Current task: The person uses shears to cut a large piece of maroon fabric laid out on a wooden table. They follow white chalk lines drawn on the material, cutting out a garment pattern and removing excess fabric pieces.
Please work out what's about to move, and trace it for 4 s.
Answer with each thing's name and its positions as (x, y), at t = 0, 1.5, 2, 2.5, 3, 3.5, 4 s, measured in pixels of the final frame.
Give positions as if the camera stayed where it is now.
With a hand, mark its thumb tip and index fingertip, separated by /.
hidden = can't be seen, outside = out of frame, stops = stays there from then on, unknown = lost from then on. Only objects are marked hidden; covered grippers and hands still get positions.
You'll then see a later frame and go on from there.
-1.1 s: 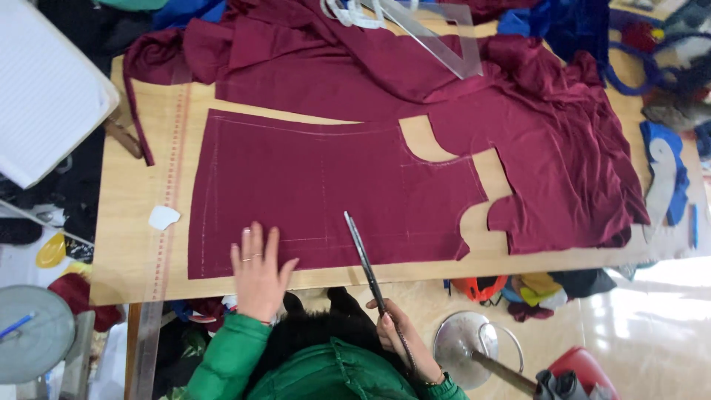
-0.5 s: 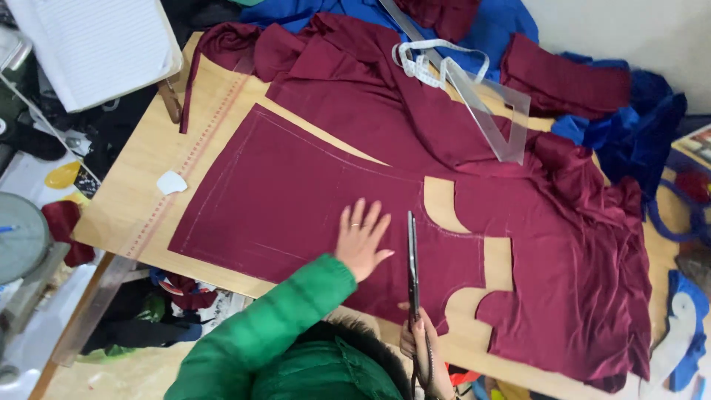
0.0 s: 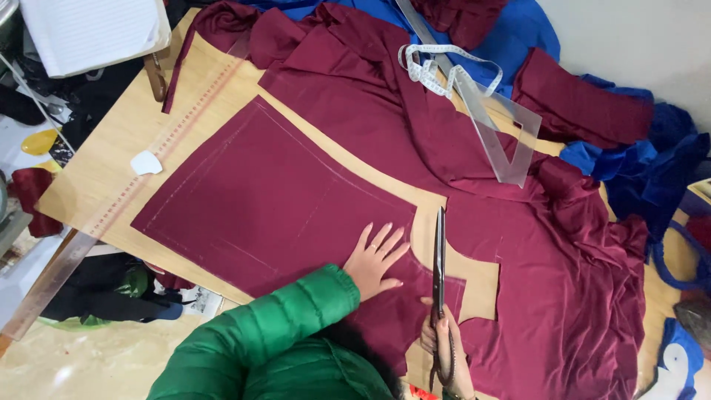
large metal shears: (439, 298) hidden hidden (518, 308) stops
chalk-marked maroon garment panel: (298, 217) (300, 240) (280, 241) (290, 226) (280, 221) (275, 206) (296, 126)
left hand: (401, 284)/(409, 243) (252, 226)/(224, 196) (240, 206)/(213, 183) (230, 171)/(205, 134) (224, 165)/(215, 154) (212, 158)/(203, 162) (242, 46)/(258, 47)

